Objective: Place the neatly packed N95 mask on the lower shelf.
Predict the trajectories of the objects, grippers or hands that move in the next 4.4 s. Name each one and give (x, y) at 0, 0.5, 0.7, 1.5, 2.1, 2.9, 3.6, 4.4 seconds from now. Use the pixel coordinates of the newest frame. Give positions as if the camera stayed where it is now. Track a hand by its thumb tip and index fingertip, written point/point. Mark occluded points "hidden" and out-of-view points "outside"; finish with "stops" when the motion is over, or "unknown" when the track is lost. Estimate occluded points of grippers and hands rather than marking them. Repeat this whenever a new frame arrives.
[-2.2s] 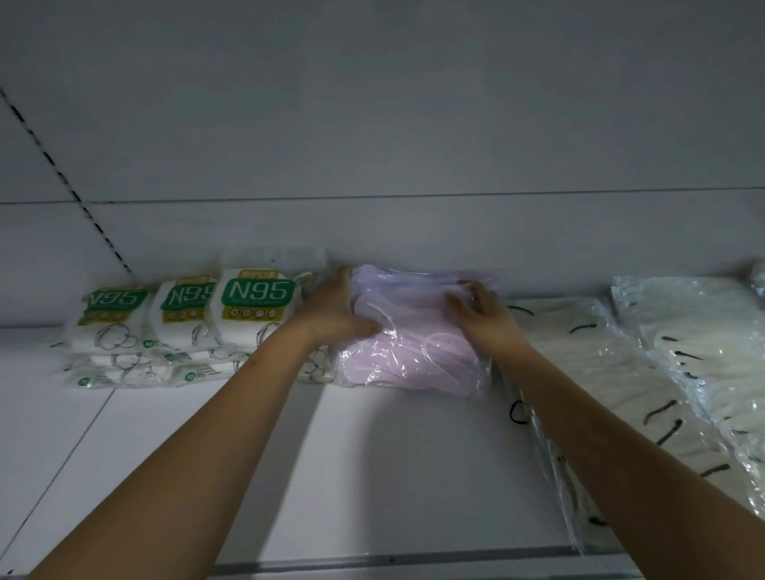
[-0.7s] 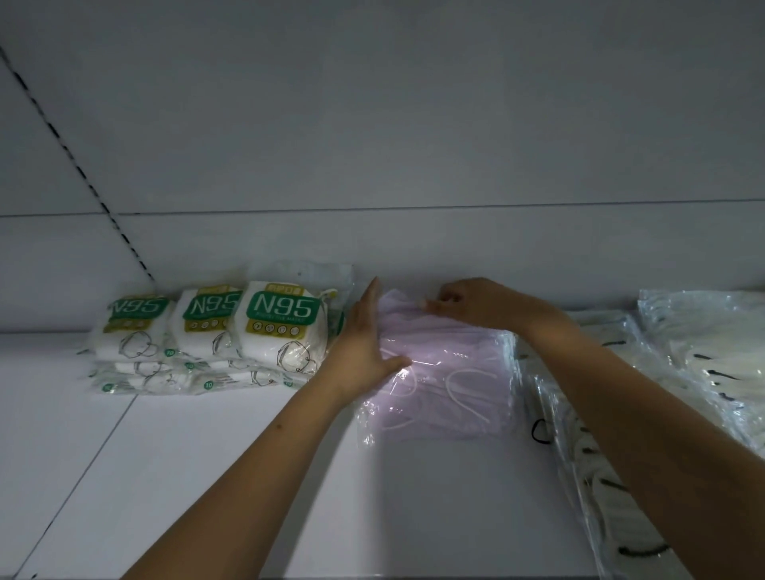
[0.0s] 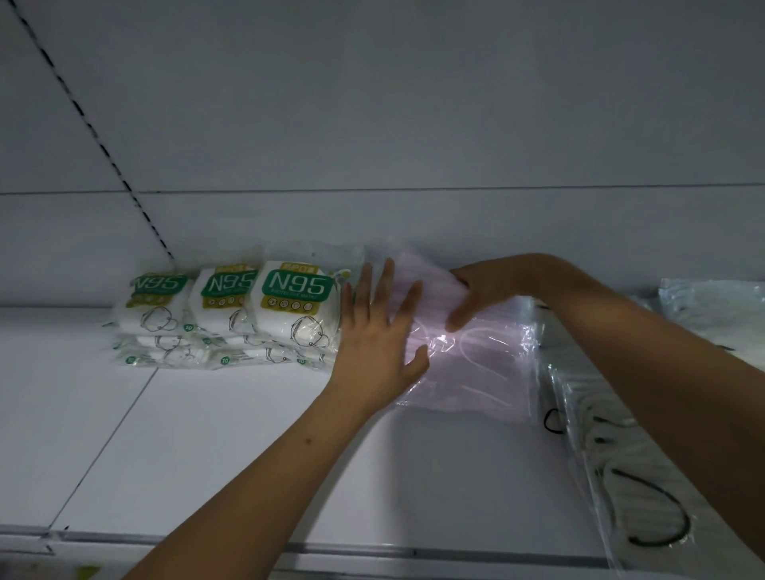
pink masks in clear plastic packaging: (460, 349) (453, 371) (453, 373) (467, 407) (461, 440) (460, 414) (471, 430) (397, 416)
left hand: (422, 348)/(415, 286) (438, 400)/(420, 345) (431, 406)/(422, 348) (428, 431)/(415, 364) (413, 456)/(389, 380) (419, 446)/(398, 398) (424, 434)/(397, 372) (299, 288)/(326, 319)
right hand: (448, 331)/(435, 305) (430, 315)/(444, 293) (428, 300)/(450, 284) (411, 294)/(437, 300) (414, 397)/(424, 344) (438, 355)/(454, 322) (424, 351)/(424, 316) (292, 294)/(345, 296)

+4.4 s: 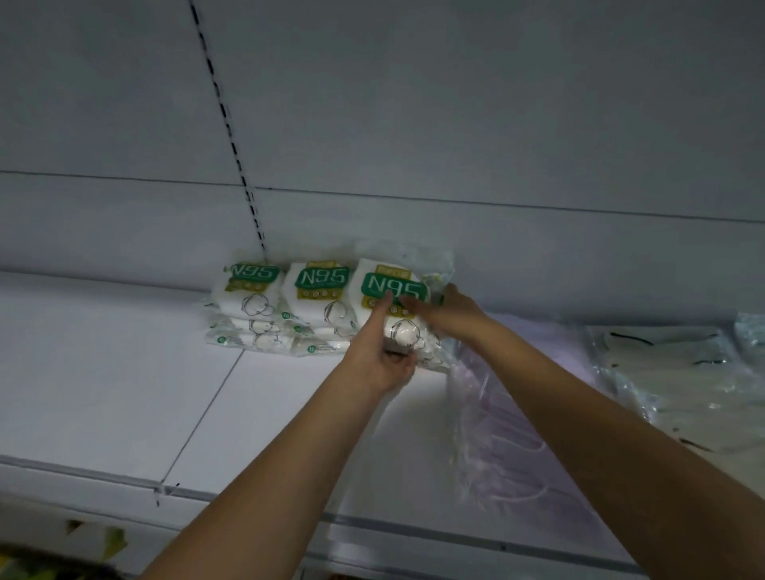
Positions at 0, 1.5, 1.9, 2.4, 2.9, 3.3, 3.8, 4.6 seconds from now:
stack of N95 mask packs: (398, 305) (406, 272) (398, 295) (355, 299) stops
stack of N95 mask packs: (246, 304) (246, 304) (246, 304) (246, 304) (245, 302) (155, 287) (286, 348) (410, 359)
left hand: (401, 286)/(413, 318) (408, 298)/(391, 272) (394, 306)/(380, 259) (242, 249)/(221, 246) (256, 280)/(261, 306) (154, 277)/(161, 277) (280, 376)/(301, 344) (400, 376)/(386, 312)
right hand: (392, 292)/(425, 299) (415, 276)/(449, 233) (417, 326)/(453, 267) (336, 227)/(360, 192) (262, 316)/(273, 315) (284, 274)/(281, 280) (364, 251)/(350, 281) (462, 323)/(470, 348)

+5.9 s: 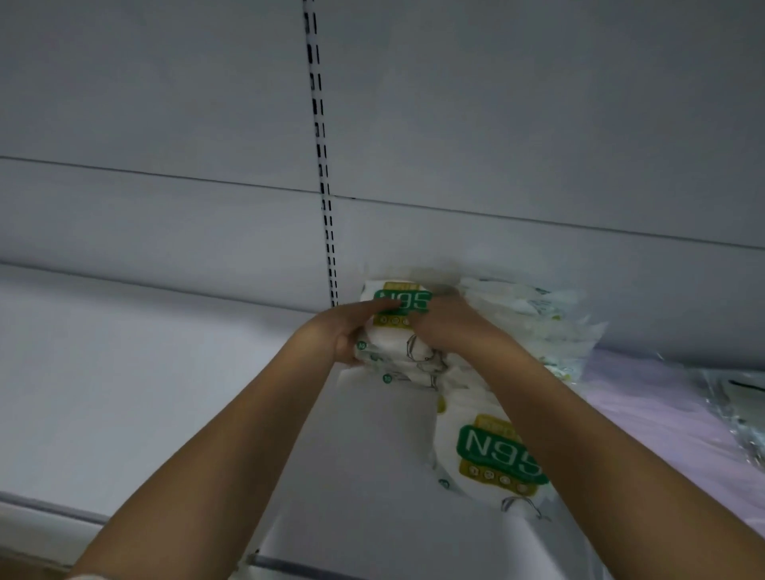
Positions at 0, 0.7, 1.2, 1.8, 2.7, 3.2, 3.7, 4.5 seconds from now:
stack of N95 mask packs: (398, 325) (393, 333) (412, 306) stops
stack of N95 mask packs: (488, 448) (488, 448) (489, 491) (350, 379) (451, 413) (393, 364) (390, 376) (437, 399)
left hand: (406, 302)/(396, 323) (401, 343)/(390, 313) (454, 472)/(440, 409) (349, 353)/(334, 334) (423, 383)/(413, 358) (354, 302)/(378, 309) (364, 304)/(376, 320) (654, 387)/(685, 372)
right hand: (415, 314)/(415, 327) (494, 334)/(503, 326) (484, 451)/(501, 426) (442, 308)/(464, 269) (458, 428)/(491, 374) (488, 412)/(517, 357) (464, 405)/(510, 352) (664, 519)/(687, 475)

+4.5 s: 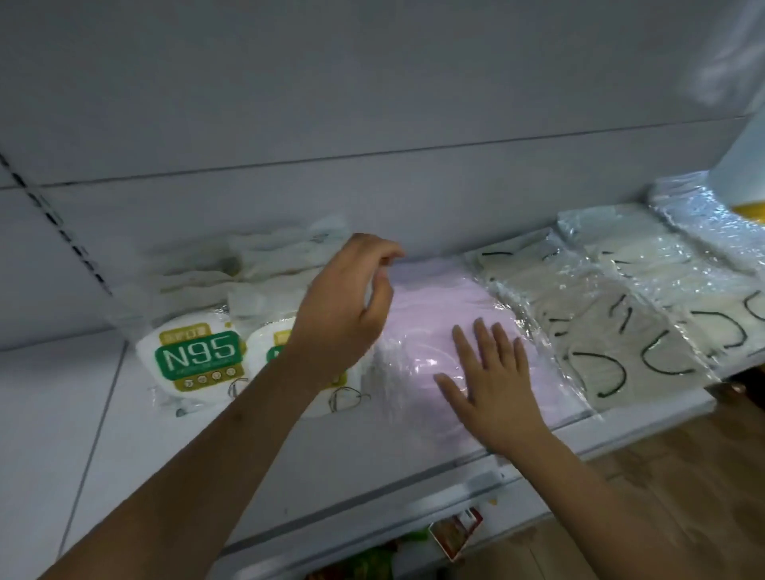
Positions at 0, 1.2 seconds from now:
left hand: (378, 270)/(398, 250) (556, 288)/(538, 263)
right hand: (441, 368)/(459, 331) (569, 340)/(577, 303)

